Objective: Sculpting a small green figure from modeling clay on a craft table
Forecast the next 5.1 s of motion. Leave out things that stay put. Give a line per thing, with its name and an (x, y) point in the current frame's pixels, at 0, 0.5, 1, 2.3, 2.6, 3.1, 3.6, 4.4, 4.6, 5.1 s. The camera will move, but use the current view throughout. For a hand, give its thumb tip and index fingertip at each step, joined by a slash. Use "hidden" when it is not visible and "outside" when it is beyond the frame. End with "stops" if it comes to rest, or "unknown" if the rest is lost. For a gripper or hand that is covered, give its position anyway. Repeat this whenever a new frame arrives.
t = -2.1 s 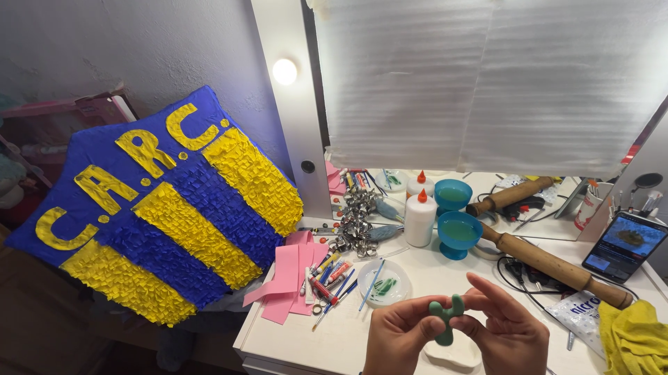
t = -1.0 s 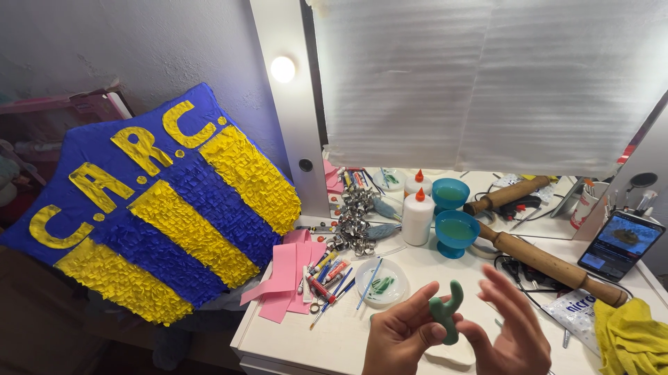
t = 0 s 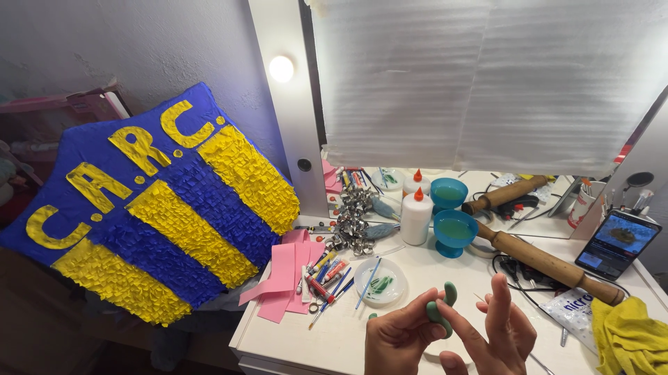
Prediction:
left hand: (445, 331)/(439, 291) (448, 330)/(441, 293) (446, 332)/(436, 292) (443, 333)/(433, 293) (443, 332)/(433, 293) (445, 334)/(435, 294) (446, 337)/(438, 297) (444, 335)/(434, 294) (447, 334)/(436, 294) (433, 324)/(425, 284)
right hand: (450, 351)/(443, 303) (456, 356)/(448, 304) (462, 370)/(448, 315) (470, 374)/(455, 314) outside/(460, 312) outside/(452, 314) (463, 371)/(454, 315) (554, 355)/(541, 323) (462, 356)/(451, 317) (447, 344)/(478, 296)

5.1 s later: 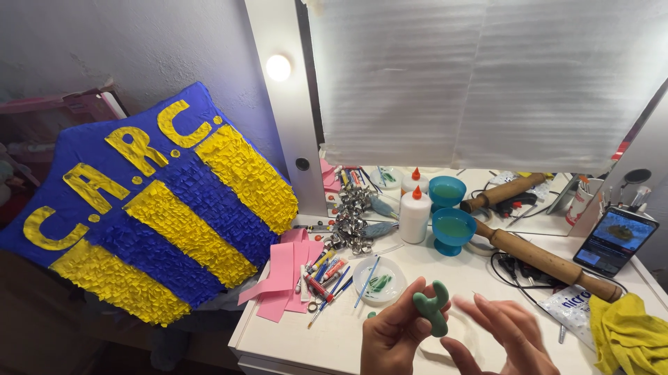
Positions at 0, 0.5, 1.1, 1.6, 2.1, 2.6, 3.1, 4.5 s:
green clay figure: (433, 308) (431, 311) (439, 318) (436, 316) (442, 318) (444, 319) (442, 321) (448, 324)
left hand: (431, 320)/(422, 281) (427, 315)/(443, 285) (430, 319)/(453, 303) (433, 320)/(439, 288) (444, 329)/(444, 288) (441, 331)/(451, 291) (445, 334)/(454, 300) (451, 340)/(461, 310)
right hand: (445, 340)/(475, 292) (444, 354)/(475, 313) (453, 333)/(456, 310) (446, 334)/(447, 305) (454, 336)/(456, 298) (458, 330)/(462, 287) (460, 326)/(449, 307) (457, 336)/(453, 327)

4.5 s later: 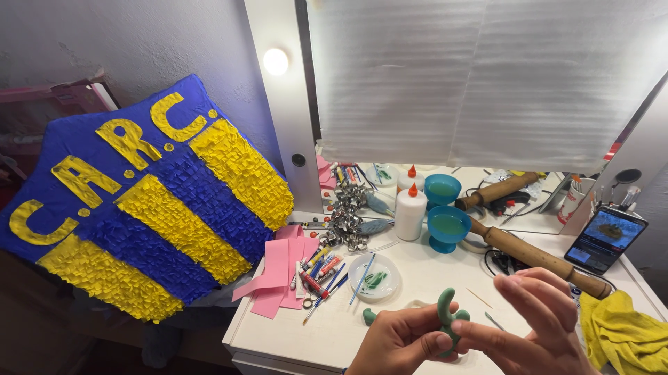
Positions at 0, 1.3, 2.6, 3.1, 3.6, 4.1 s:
green clay figure: (449, 322) (437, 315) (411, 294) (412, 291) (420, 296) (435, 310)
left hand: (451, 337)/(461, 308) (437, 330)/(444, 302) (409, 305)/(409, 277) (409, 300)/(410, 273) (417, 304)/(421, 277) (429, 319)/(438, 289)
right hand: (458, 334)/(454, 325) (477, 253)/(478, 234) (450, 240)/(458, 224) (457, 235)/(461, 227) (446, 342)/(437, 294) (442, 326)/(448, 303)

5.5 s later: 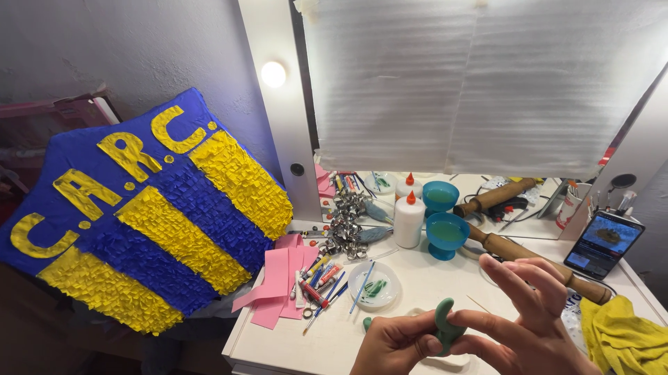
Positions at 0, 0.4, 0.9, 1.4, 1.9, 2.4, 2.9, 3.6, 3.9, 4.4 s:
green clay figure: (446, 328) (448, 330) (445, 312) (444, 312) (446, 324) (443, 329) (447, 334) (446, 329) (451, 326) (441, 310)
left hand: (442, 340)/(450, 308) (444, 341)/(454, 311) (446, 335)/(452, 305) (444, 333)/(447, 305) (437, 328)/(452, 308) (438, 327)/(453, 317) (434, 328)/(454, 319) (432, 338)/(456, 314) (438, 329)/(461, 323) (442, 330)/(438, 297)
right hand: (448, 346)/(454, 317) (452, 353)/(459, 315) (443, 317)/(451, 303) (447, 313)/(452, 309) (470, 313)/(468, 295) (453, 344)/(450, 325) (458, 349)/(467, 314) (461, 329)/(464, 295) (468, 321)/(467, 290) (452, 336)/(458, 284)

